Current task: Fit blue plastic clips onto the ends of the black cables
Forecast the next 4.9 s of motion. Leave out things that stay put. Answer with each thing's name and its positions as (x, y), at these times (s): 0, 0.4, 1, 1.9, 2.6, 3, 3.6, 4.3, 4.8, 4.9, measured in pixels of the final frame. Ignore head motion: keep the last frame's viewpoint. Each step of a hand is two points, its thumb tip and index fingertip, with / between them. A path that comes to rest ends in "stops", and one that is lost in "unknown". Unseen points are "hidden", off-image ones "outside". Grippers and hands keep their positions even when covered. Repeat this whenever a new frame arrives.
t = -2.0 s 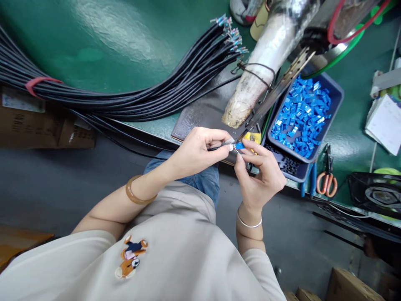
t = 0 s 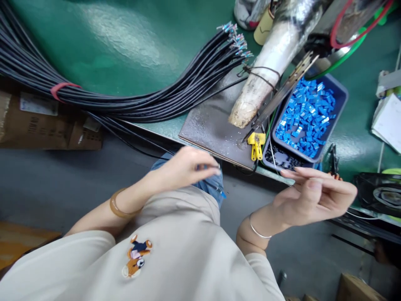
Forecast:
black cable: (143, 153) (125, 144) hidden hidden hidden hidden hidden hidden hidden hidden
black cable: (210, 95) (195, 98) (140, 150) (155, 153) (152, 153) (144, 152) (153, 148) (147, 148) stops
blue plastic clip: (223, 195) (188, 167) hidden hidden hidden hidden hidden hidden hidden hidden
thin silver solder wire: (273, 157) (317, 151) (294, 159) (245, 148) (241, 142) (240, 143) (246, 146) (247, 149) (248, 154) (249, 154)
left hand: (217, 171)/(216, 171) (206, 102)/(201, 104) (194, 201)/(201, 194) (237, 162)/(231, 164) (235, 163)/(228, 169) (229, 157)/(225, 160) (231, 160)/(229, 162) (235, 157)/(231, 164) (235, 159)/(230, 160) (236, 160)/(231, 160)
right hand: (314, 179)/(312, 184) (339, 183)/(318, 178) (290, 161)/(294, 165) (242, 159)/(241, 157) (240, 159)/(240, 164) (231, 161)/(230, 157) (239, 160)/(238, 160) (246, 162)/(245, 156) (244, 167)/(244, 158) (247, 165)/(249, 159)

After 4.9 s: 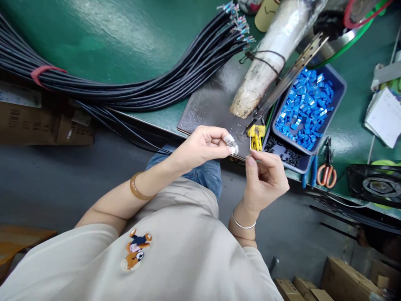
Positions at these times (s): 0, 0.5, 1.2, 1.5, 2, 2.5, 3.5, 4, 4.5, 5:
black cable: (143, 140) (144, 139) (145, 140) (145, 140) (149, 143) (151, 142) (145, 138) (158, 145) (135, 142) (143, 143)
thin silver solder wire: (250, 145) (247, 141) (247, 140) (245, 138) (248, 140) (246, 139) (261, 150) (305, 119) (300, 110) (304, 106)
left hand: (237, 151)/(232, 151) (236, 152)/(229, 153) (237, 162)/(225, 161) (235, 166)/(226, 166) (236, 155)/(232, 157) (235, 156)/(233, 158) (232, 173)/(231, 175) (233, 180)/(232, 186) (228, 146)/(224, 147) (234, 147)/(225, 148)
right hand: (248, 157)/(250, 151) (242, 155)/(240, 150) (237, 159)/(233, 157) (234, 161)/(233, 160) (244, 154)/(246, 155) (242, 154)/(243, 154) (271, 175)/(275, 169) (301, 132)/(303, 133) (290, 130)/(297, 132) (305, 127)/(313, 131)

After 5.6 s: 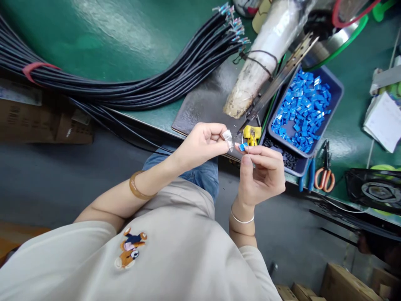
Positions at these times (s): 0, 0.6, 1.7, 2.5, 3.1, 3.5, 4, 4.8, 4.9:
black cable: (143, 142) (144, 140) (147, 137) (147, 135) (147, 135) (146, 134) (145, 135) stops
blue plastic clip: (243, 147) (245, 141) (239, 138) (242, 135) (241, 135) (242, 134) (239, 135) (235, 139) (236, 140)
thin silver solder wire: (242, 139) hidden (239, 147) (239, 142) (238, 143) (239, 143) (238, 141) (240, 144) (241, 145)
left hand: (230, 148)/(225, 149) (230, 148)/(228, 148) (230, 142)/(227, 144) (232, 139)/(230, 140) (231, 140)/(229, 141) (231, 139)/(229, 141) (232, 139)/(229, 140) (231, 143)/(228, 143) (231, 144)/(227, 145)
right hand: (244, 155)/(246, 157) (250, 151)/(251, 152) (237, 150)/(238, 154) (239, 148)/(239, 150) (237, 149)/(238, 152) (238, 149)/(238, 151) (238, 148)/(239, 149) (239, 151)/(240, 151) (239, 152)/(241, 151)

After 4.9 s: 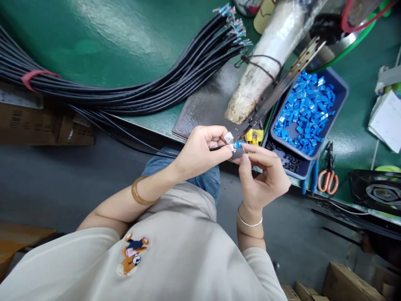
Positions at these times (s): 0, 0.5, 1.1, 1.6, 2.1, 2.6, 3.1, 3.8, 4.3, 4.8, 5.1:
thin silver solder wire: (243, 150) (246, 147) (241, 146) (238, 149) (240, 147) (238, 149) (240, 149) (251, 144) (245, 148) (240, 152) (242, 150)
right hand: (241, 157)/(243, 157) (241, 156)/(242, 153) (241, 153)/(241, 154) (238, 155)/(239, 156) (241, 152)/(241, 154) (237, 154)/(238, 157) (240, 154)/(240, 155) (248, 152)/(249, 151) (270, 155)/(269, 155) (238, 158)/(241, 157) (240, 157)/(244, 158)

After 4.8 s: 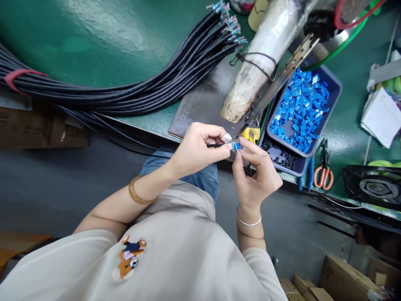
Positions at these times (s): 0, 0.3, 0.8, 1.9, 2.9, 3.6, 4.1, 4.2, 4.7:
black cable: (139, 143) (141, 142) (142, 141) (142, 140) (143, 143) (127, 157) (132, 151) (133, 150) (134, 148)
blue plastic clip: (237, 146) (240, 143) (240, 141) (238, 141) (238, 150) (226, 166) (241, 159) (241, 152) (239, 155)
thin silver solder wire: (237, 150) (239, 149) (238, 146) (237, 147) (239, 154) (242, 174) (254, 135) (271, 125) (261, 124)
left hand: (230, 149)/(227, 152) (230, 147)/(229, 150) (231, 144)/(230, 146) (230, 145)/(230, 145) (228, 150)/(227, 152) (220, 177)/(210, 177) (228, 166)/(224, 168) (230, 164)/(224, 166) (232, 164)/(223, 168)
right hand: (236, 157)/(238, 156) (237, 156)/(241, 157) (238, 152)/(240, 153) (236, 154)/(238, 157) (239, 156)/(241, 157) (255, 175)/(255, 173) (254, 162)/(251, 165) (255, 166)/(253, 166) (234, 163)/(232, 166)

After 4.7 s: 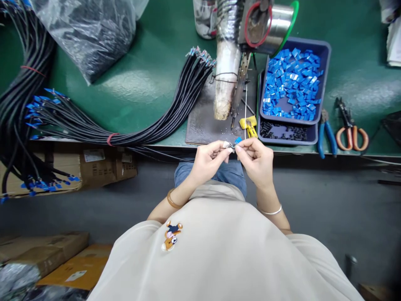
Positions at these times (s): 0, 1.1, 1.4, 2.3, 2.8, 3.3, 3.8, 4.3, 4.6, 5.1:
blue plastic clip: (238, 141) (234, 144) (236, 143) (233, 134) (234, 129) (234, 130) (234, 127) (234, 136) (234, 141) (233, 134)
thin silver solder wire: (246, 113) (245, 118) (243, 115) (234, 139) (235, 135) (235, 136) (234, 134) (241, 119) (242, 130) (233, 137)
left hand: (233, 149)/(229, 155) (231, 148)/(226, 156) (231, 150)/(231, 150) (231, 137)/(228, 141) (234, 130)/(230, 135) (233, 131)/(230, 137) (231, 130)/(231, 135) (232, 140)/(229, 144) (233, 145)/(229, 150) (232, 138)/(228, 143)
right hand: (236, 148)/(236, 151) (236, 149)/(234, 144) (236, 146)/(239, 150) (239, 142)/(239, 140) (238, 139)/(240, 141) (237, 142)/(238, 144) (237, 139)/(237, 142) (241, 138)/(239, 140) (238, 142)/(237, 142) (236, 141)/(236, 141)

